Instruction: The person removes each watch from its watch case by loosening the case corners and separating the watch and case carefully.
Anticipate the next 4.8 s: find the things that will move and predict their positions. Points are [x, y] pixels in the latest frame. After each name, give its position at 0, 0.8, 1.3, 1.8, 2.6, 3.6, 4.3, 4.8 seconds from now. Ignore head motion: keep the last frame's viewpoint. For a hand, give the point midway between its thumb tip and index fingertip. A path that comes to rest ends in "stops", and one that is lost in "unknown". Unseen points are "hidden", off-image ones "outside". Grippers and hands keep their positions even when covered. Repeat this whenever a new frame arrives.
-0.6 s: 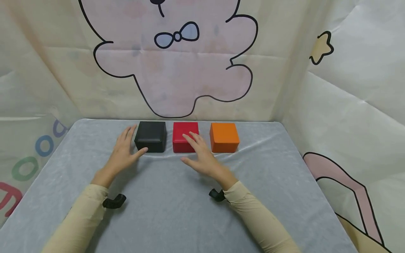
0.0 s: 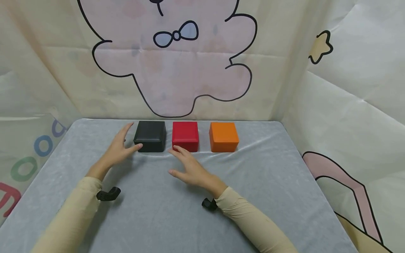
left hand: [139, 133] [143, 128] [144, 129] [144, 130] [146, 130] [146, 127] [146, 124] [147, 121]
right hand: [170, 162] [162, 151] [162, 148] [162, 144] stops

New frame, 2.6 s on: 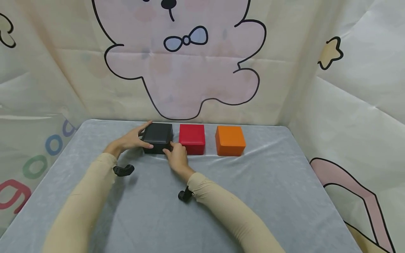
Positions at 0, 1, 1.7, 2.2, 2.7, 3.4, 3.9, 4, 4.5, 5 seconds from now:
left hand: [154, 132] [155, 129] [154, 126] [155, 123] [155, 120] [147, 111] [146, 111] [146, 111] [145, 121] [146, 131]

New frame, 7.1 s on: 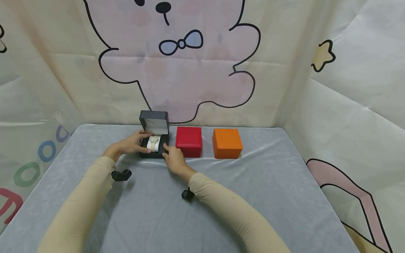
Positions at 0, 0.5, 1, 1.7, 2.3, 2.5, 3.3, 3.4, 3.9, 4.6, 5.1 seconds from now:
gold watch with cream strap: [154, 142] [154, 142] [154, 141] [153, 139] [150, 134] [150, 135] [149, 140] [149, 140] [147, 144] [151, 150] [156, 154]
white watch cushion: [153, 143] [153, 144] [154, 143] [153, 141] [151, 136] [150, 136] [149, 141] [149, 141] [147, 144] [151, 151] [156, 156]
left hand: [153, 143] [155, 143] [155, 142] [154, 140] [151, 135] [150, 136] [148, 140] [148, 141] [148, 144] [151, 151] [155, 156]

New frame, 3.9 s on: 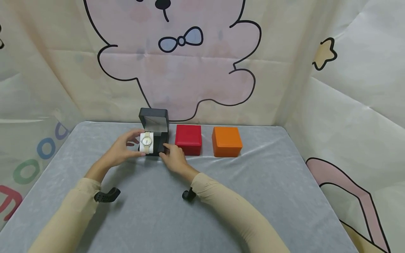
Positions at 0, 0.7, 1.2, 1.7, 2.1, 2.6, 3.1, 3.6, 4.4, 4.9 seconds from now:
gold watch with cream strap: [147, 142] [151, 148] [155, 153] [162, 157] [165, 160] [171, 166] stops
white watch cushion: [147, 143] [151, 150] [155, 154] [161, 158] [165, 162] [171, 168] stops
left hand: [147, 142] [150, 149] [155, 154] [161, 158] [165, 162] [171, 167] stops
right hand: [163, 148] [172, 152] [179, 155] [179, 154] [174, 160] [173, 167] [170, 169] stops

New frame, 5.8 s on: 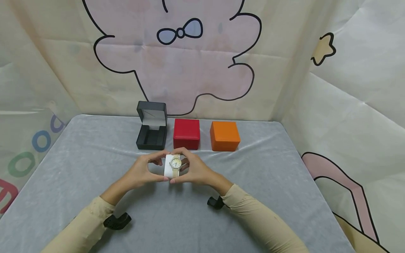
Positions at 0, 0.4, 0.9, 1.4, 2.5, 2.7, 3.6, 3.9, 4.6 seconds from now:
gold watch with cream strap: [176, 165] [177, 162] [175, 163] [173, 162] [176, 162] [177, 163] [179, 159] [182, 159] [187, 151]
white watch cushion: [171, 166] [172, 163] [170, 164] [170, 163] [169, 164] [168, 165] [167, 164] [165, 158] [163, 155]
left hand: [172, 166] [172, 164] [171, 164] [170, 163] [169, 164] [168, 164] [167, 163] [164, 158] [162, 156]
right hand: [172, 169] [173, 165] [172, 167] [171, 165] [173, 164] [173, 165] [178, 157] [180, 157] [189, 147]

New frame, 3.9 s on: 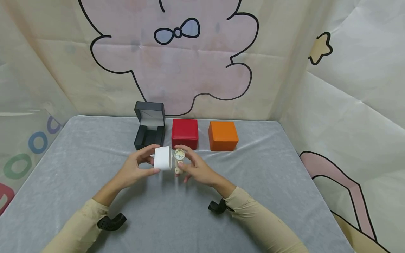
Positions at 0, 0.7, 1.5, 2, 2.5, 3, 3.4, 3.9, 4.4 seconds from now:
gold watch with cream strap: [180, 160] [185, 151] [187, 155] [184, 158] [186, 157] [181, 162] [179, 162] [174, 165] [167, 168]
white watch cushion: [163, 158] [161, 155] [161, 155] [160, 154] [158, 154] [154, 151] [150, 148] [146, 142] [145, 138]
left hand: [161, 159] [160, 156] [160, 156] [158, 155] [157, 154] [152, 151] [148, 147] [145, 141] [143, 138]
right hand: [178, 157] [187, 147] [187, 151] [187, 153] [186, 155] [182, 158] [180, 160] [175, 163] [168, 167]

